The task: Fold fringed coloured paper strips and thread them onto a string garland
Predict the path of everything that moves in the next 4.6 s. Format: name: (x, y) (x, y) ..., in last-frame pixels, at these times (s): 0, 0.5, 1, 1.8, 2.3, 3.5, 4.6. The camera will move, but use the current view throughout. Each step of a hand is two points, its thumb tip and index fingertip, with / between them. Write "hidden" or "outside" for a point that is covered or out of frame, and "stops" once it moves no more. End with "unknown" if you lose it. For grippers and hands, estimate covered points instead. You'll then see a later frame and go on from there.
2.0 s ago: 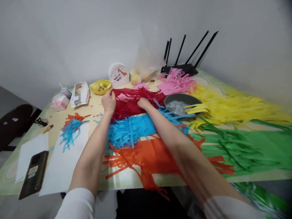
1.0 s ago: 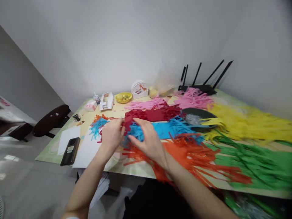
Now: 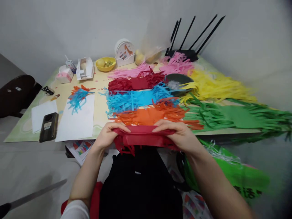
left hand: (123, 132)/(129, 132) (116, 137)/(129, 140) (129, 152)/(137, 133) (129, 134)/(131, 136) (126, 136)/(129, 142) (130, 134)/(129, 136) (136, 140)/(133, 143)
right hand: (160, 132)/(152, 133) (162, 139)/(155, 137) (151, 138)/(155, 140) (154, 136)/(151, 136) (155, 137)/(154, 142) (149, 137)/(145, 136) (152, 142)/(150, 143)

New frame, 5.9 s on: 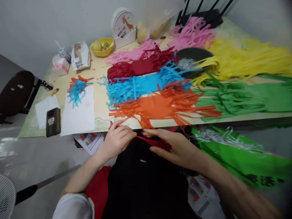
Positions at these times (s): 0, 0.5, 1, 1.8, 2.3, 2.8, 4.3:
dark red fringed paper sheet: (143, 139) (136, 138) (134, 120) (141, 135) (140, 134) (136, 139) (135, 141)
left hand: (134, 137)/(138, 137) (131, 135)/(136, 134) (130, 123)/(133, 119) (141, 121)/(145, 123) (138, 122)/(142, 124) (132, 125)/(133, 127) (132, 129)/(132, 130)
right hand: (151, 145)/(142, 135) (136, 141)/(136, 142) (135, 125)/(133, 126) (179, 57)/(180, 56) (171, 77)/(169, 78) (138, 118)/(138, 121) (132, 128)/(134, 129)

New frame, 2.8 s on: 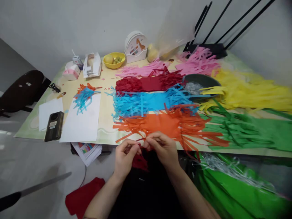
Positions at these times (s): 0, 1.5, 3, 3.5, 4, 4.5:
dark red fringed paper sheet: (139, 157) (137, 160) (79, 102) (81, 101) stops
left hand: (139, 144)/(139, 146) (138, 148)/(138, 149) (105, 88)/(106, 85) (143, 74)/(142, 71) (142, 72)/(140, 74) (143, 71)/(140, 71)
right hand: (146, 138)/(146, 141) (139, 147)/(140, 148) (153, 125)/(150, 127) (147, 71)/(148, 72) (149, 72)/(151, 70) (147, 69)/(147, 65)

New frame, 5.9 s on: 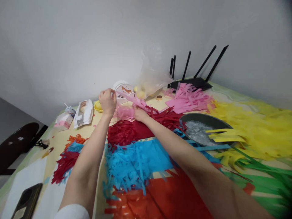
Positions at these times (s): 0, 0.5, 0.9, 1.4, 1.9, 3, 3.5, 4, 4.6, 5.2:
pink fringed paper sheet: (125, 99) (78, 114) outside hidden hidden outside outside outside outside outside
left hand: (113, 94)/(115, 93) (55, 115)/(57, 113) outside outside outside outside outside outside outside outside
right hand: (131, 116)/(131, 111) (131, 114)/(132, 111) outside/(94, 212) outside unknown

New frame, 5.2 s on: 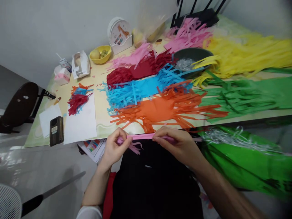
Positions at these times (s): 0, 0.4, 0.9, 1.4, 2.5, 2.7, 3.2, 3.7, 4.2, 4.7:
pink fringed paper sheet: (142, 137) (142, 138) (140, 136) (145, 147) (142, 135) (145, 135) (149, 137) (149, 139) (142, 134) (135, 141)
left hand: (131, 138)/(125, 141) (132, 139)/(129, 140) (129, 139)/(130, 140) (140, 147)/(143, 149) (144, 134)/(149, 129) (137, 128)/(138, 126) (149, 124)/(153, 131) (150, 124)/(153, 133) (144, 123)/(144, 123) (137, 132)/(139, 134)
right hand: (155, 138)/(154, 140) (153, 137)/(152, 138) (155, 137)/(149, 139) (161, 148)/(151, 153) (150, 135)/(145, 134) (158, 120)/(154, 122) (170, 66)/(172, 64) (186, 55)/(184, 55) (151, 119)/(154, 118) (137, 131)/(140, 131)

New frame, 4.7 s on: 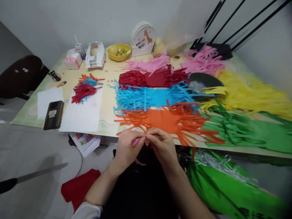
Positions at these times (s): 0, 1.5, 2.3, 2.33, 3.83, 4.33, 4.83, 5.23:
pink fringed paper sheet: (138, 145) (144, 150) (138, 151) (138, 152) (81, 91) stops
yellow fringed paper sheet: (255, 94) (255, 94) (255, 94) (255, 94) (254, 86) (250, 86) outside hidden
left hand: (145, 137)/(146, 139) (145, 140)/(143, 143) (141, 140)/(139, 142) (139, 141)/(138, 143) unknown
right hand: (146, 136)/(148, 136) (144, 140)/(144, 139) (148, 132)/(146, 137) (147, 133)/(145, 138) (280, 96)/(280, 88) (272, 93)/(266, 92) outside unknown

